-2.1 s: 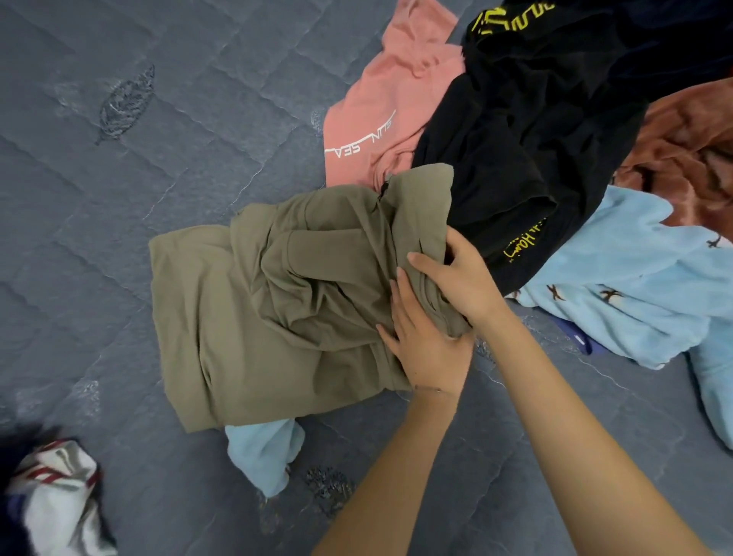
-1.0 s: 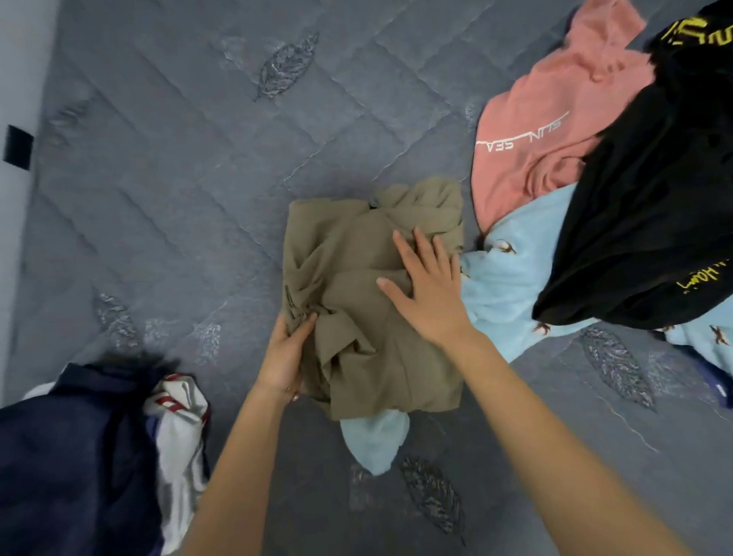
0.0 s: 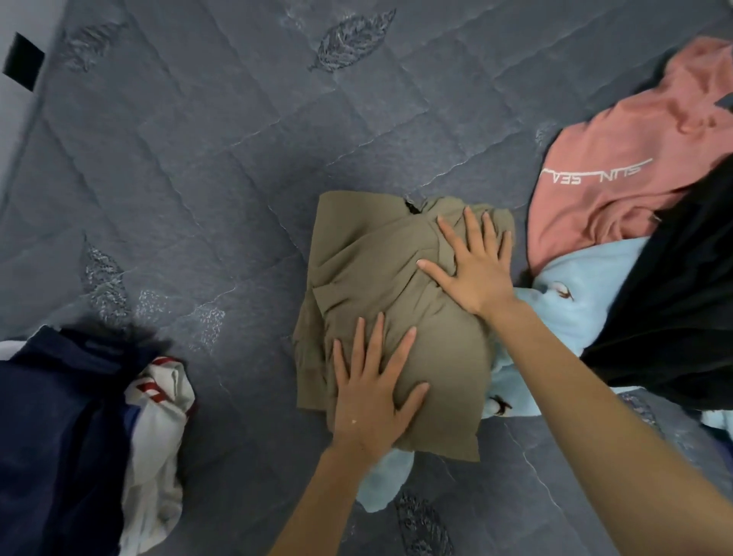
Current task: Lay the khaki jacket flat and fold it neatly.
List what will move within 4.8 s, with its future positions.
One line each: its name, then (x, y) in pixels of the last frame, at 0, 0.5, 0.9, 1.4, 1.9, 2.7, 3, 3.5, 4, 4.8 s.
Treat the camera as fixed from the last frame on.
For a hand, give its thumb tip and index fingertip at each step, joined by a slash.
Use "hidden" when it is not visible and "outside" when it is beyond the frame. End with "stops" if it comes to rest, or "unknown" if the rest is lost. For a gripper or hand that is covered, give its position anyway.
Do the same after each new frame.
khaki jacket: (403, 323) (400, 328) (394, 316) (384, 313) (385, 306) (378, 320) (305, 359) (47, 437) (89, 424) (82, 391)
left hand: (421, 379)/(407, 328) (364, 405)/(333, 400) (297, 302)/(284, 295) (264, 313)/(271, 314) (274, 298)/(267, 303) (305, 364)/(304, 339) (153, 431)/(166, 393) outside outside outside
right hand: (420, 261)/(441, 217) (414, 268)/(425, 223) (461, 288)/(469, 276) (402, 249)/(425, 225) (441, 240)/(487, 220) (416, 311)/(417, 281) (349, 389)/(359, 343) outside (34, 485)/(81, 440) (90, 491)/(166, 419)

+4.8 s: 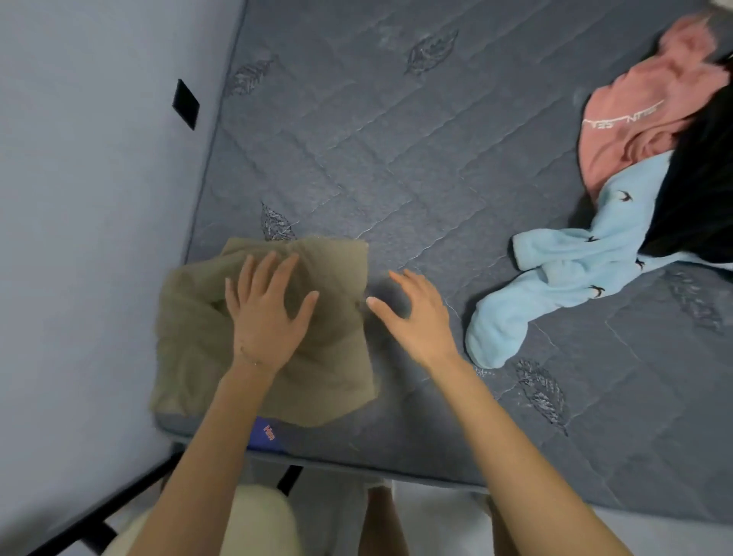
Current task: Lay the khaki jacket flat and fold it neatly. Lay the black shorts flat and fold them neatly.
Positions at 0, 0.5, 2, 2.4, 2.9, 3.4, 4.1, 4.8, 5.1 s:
black shorts with yellow print: (699, 172) (699, 172) outside outside outside (702, 255) (610, 262) (657, 311) (708, 330)
left hand: (313, 293)/(293, 257) (538, 313)/(506, 266) (709, 208)/(702, 211) outside outside/(705, 263) (610, 250)/(621, 239) (535, 260)/(506, 230) (657, 283)/(663, 269) (728, 312)/(710, 282)
right hand: (369, 299)/(391, 270) (622, 306)/(641, 258) outside outside outside (697, 284)/(700, 278) (672, 262)/(683, 265) (722, 323)/(714, 318) outside

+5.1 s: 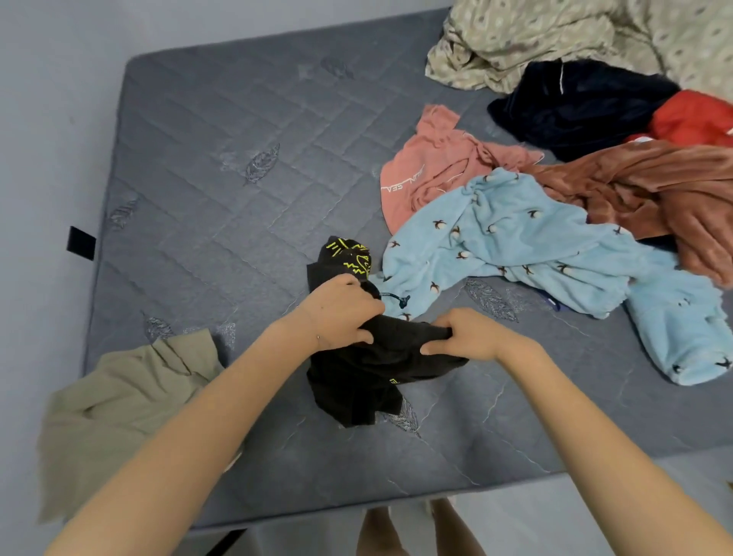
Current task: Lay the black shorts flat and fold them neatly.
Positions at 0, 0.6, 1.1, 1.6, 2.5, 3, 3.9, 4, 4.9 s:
black shorts with yellow print: (369, 346) (398, 357) (395, 376) (386, 327) (383, 337) (379, 325) outside (473, 503) (407, 322)
left hand: (378, 331)/(373, 313) (324, 329)/(305, 316) (255, 338)/(236, 336) (294, 241)/(278, 245) (307, 281)/(292, 283) (286, 250)/(279, 255) unknown
right hand: (421, 350)/(447, 351) (432, 310)/(465, 323) (477, 366)/(482, 357) (440, 238)/(472, 237) (456, 290)/(458, 275) (466, 259)/(475, 273) outside outside (470, 212)/(474, 207)

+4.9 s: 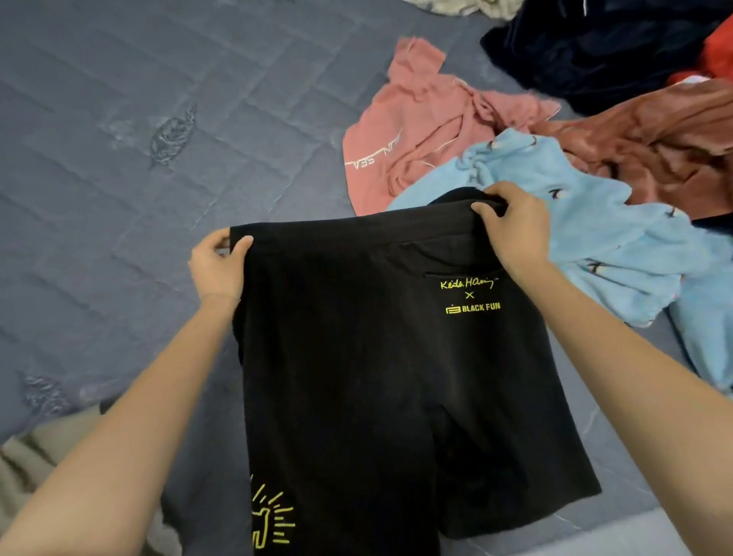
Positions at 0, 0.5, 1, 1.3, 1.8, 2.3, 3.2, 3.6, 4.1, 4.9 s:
black shorts with yellow print: (395, 373) (413, 370) (414, 368) (423, 365) (401, 386) (389, 399) (354, 405) (336, 403) (308, 405) (304, 403)
left hand: (247, 237)/(242, 236) (359, 272)/(341, 241) (413, 313)/(400, 280) (449, 260)/(439, 246) (399, 256)/(400, 250) (357, 277)/(358, 267) (399, 429)/(398, 418) (383, 505)/(382, 485) (242, 481)/(247, 498) (262, 487)/(241, 469)
right hand: (479, 203)/(483, 195) (483, 236)/(504, 199) (479, 244)/(481, 247) (473, 244)/(468, 237) (423, 346)/(440, 293) (406, 304)/(421, 263) (327, 256)/(337, 261) (340, 219)/(352, 228) (287, 237)/(291, 239) (281, 277)/(284, 227)

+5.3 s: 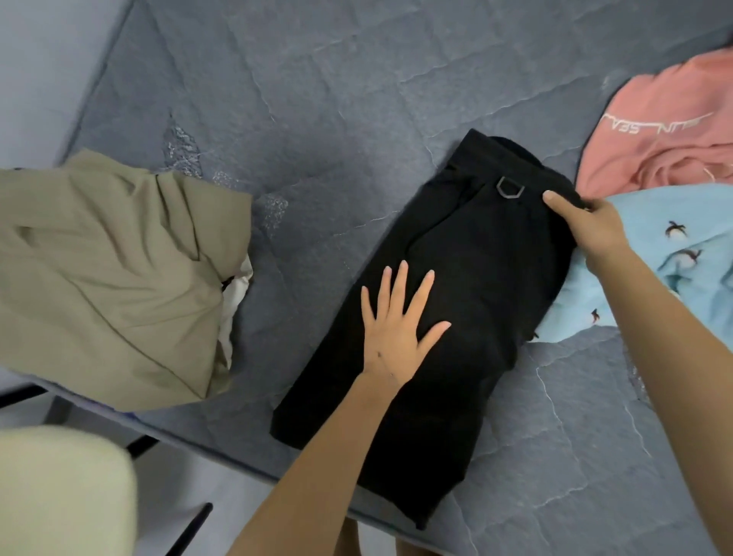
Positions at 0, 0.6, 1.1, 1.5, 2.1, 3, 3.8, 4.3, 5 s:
black shorts with yellow print: (435, 321) (460, 320) (606, 357) (572, 373) (582, 356) (569, 355) (542, 344) (468, 315) (501, 328)
left hand: (442, 320)/(423, 276) (451, 309)/(432, 262) (571, 317)/(564, 263) (489, 322)/(461, 309) (514, 227)/(490, 230) (732, 414)/(671, 373) (584, 387)/(580, 350) (399, 301)/(404, 288) (435, 331)/(420, 292)
right hand: (541, 195)/(552, 205) (591, 204)/(602, 189) outside (731, 384)/(705, 363) outside/(732, 414) (701, 409)/(697, 390) (593, 356)/(550, 343) (531, 331)/(520, 331) (559, 355)/(562, 326)

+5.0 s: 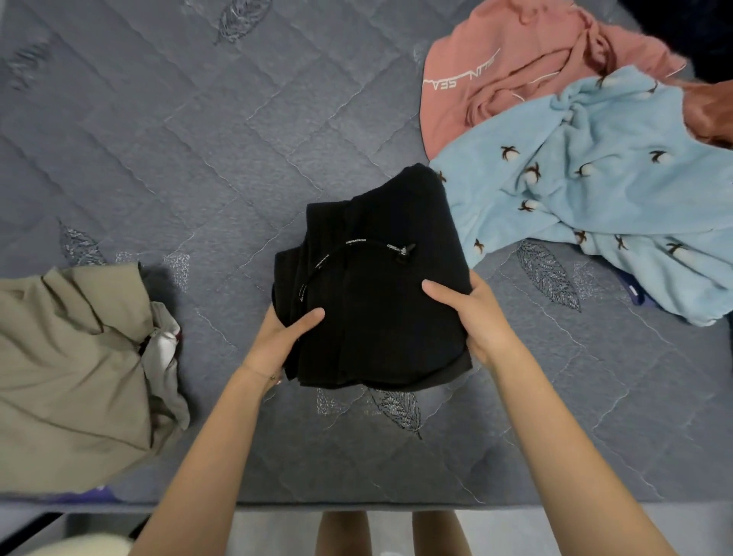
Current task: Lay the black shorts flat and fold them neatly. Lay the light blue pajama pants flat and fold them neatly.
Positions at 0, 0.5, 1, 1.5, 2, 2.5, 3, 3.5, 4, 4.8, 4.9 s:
black shorts with yellow print: (376, 287) (404, 285) (417, 276) (404, 276) (356, 273) (28, 278) outside outside outside stops
left hand: (323, 311)/(306, 284) (371, 260)/(362, 226) (393, 239)/(383, 195) (360, 277)/(320, 287) (293, 284)/(281, 255) outside outside outside outside (321, 372)/(249, 270) (349, 393)/(271, 280)
right hand: (420, 288)/(424, 265) (447, 322)/(445, 302) (475, 323)/(473, 310) (449, 260)/(455, 250) (404, 258)/(402, 244) (79, 245)/(132, 213) outside (21, 392)/(55, 363) (50, 349)/(94, 279) (423, 369)/(457, 238) (457, 401)/(505, 251)

